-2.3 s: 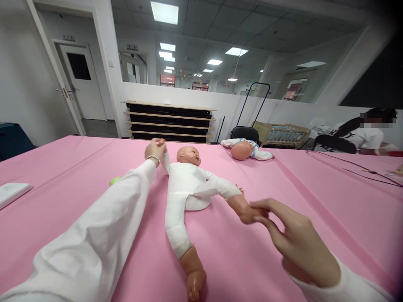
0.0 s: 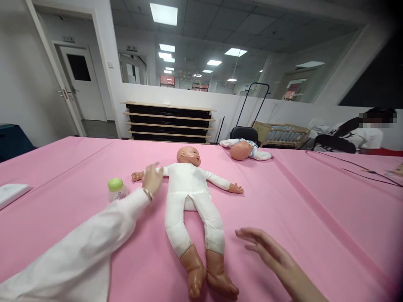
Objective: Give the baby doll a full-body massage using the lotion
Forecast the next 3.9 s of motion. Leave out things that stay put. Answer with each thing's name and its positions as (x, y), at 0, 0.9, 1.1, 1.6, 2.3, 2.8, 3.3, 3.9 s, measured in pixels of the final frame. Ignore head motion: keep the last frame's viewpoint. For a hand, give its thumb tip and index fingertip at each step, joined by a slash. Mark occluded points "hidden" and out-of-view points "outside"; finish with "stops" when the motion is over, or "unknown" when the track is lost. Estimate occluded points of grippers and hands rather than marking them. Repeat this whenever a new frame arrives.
left hand: (162, 172)/(161, 169) (133, 268)/(141, 254) (126, 207)/(129, 202) (211, 202)/(212, 204) (156, 224)/(154, 219) (206, 197)/(211, 199) (142, 252)/(144, 242) (207, 185)/(209, 185)

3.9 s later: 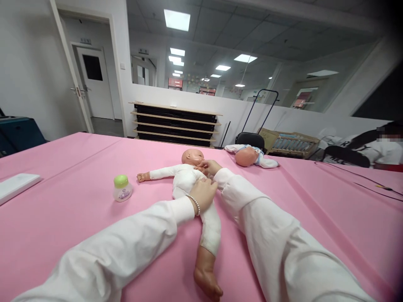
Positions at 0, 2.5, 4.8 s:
left hand: (211, 189)/(213, 188) (189, 196)/(190, 198) (213, 160)/(212, 159)
right hand: (199, 172)/(198, 167) (228, 185)/(234, 182) (238, 181)/(236, 178)

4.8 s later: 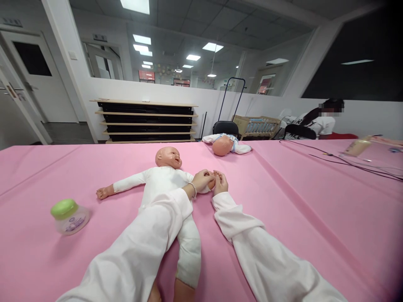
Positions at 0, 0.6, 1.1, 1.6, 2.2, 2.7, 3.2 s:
left hand: (187, 156)/(187, 155) (194, 163)/(192, 159) (119, 182)/(117, 174) (116, 188)/(111, 181) (112, 191)/(108, 184) (109, 184)/(104, 182) unknown
right hand: (215, 174)/(213, 171) (222, 176)/(222, 174) (211, 166)/(212, 157) (104, 177)/(100, 172) (106, 186)/(102, 186) (103, 181)/(100, 181) (101, 179)/(99, 178)

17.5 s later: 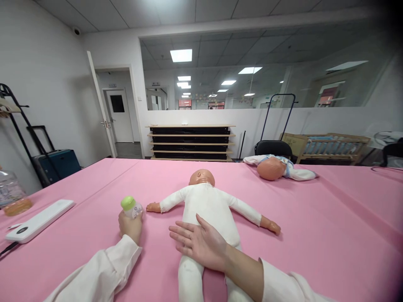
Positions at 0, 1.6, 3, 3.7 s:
lotion bottle with green cap: (133, 210) (146, 215) stops
left hand: (142, 208)/(132, 207) (152, 218)/(138, 203) (208, 244)/(222, 247) (221, 244)/(234, 248)
right hand: (194, 213)/(176, 222) (194, 216)/(172, 231) (191, 204)/(183, 201) (200, 205)/(190, 205)

